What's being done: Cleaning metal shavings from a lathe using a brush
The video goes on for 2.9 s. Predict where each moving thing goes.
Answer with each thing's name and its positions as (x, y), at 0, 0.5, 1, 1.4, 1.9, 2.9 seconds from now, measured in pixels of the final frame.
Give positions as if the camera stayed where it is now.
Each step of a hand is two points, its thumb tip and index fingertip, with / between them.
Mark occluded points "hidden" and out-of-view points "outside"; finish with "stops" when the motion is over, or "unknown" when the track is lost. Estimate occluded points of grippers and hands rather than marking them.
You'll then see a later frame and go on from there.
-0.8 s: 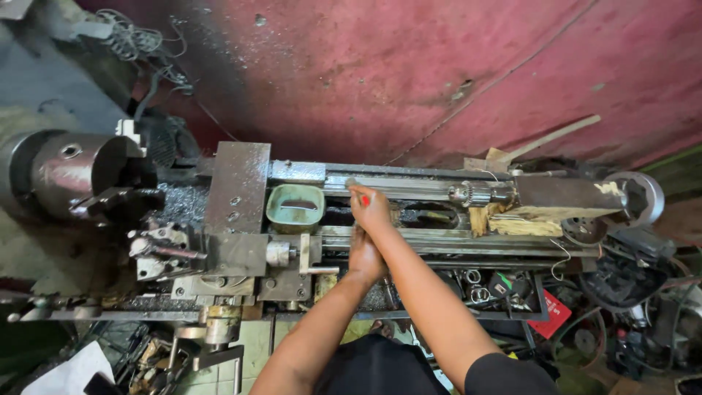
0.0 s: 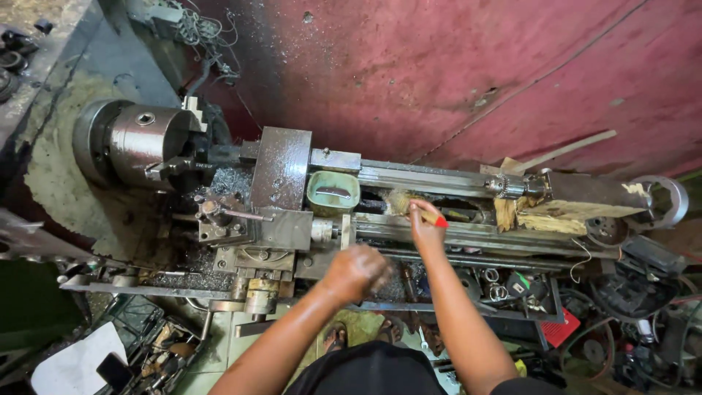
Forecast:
wooden brush with red-tipped handle: (419, 212) (376, 233) (365, 231) (359, 260) (400, 239) (387, 258)
left hand: (387, 274)/(382, 267) (338, 208)/(334, 218) (339, 203)/(334, 218) (340, 202)/(333, 219) (354, 241)/(345, 218) (343, 209)/(339, 208)
right hand: (413, 207)/(410, 203) (362, 227)/(355, 224) (348, 231)/(346, 220) (343, 256)/(344, 248) (387, 236)/(388, 228) (377, 253)/(376, 246)

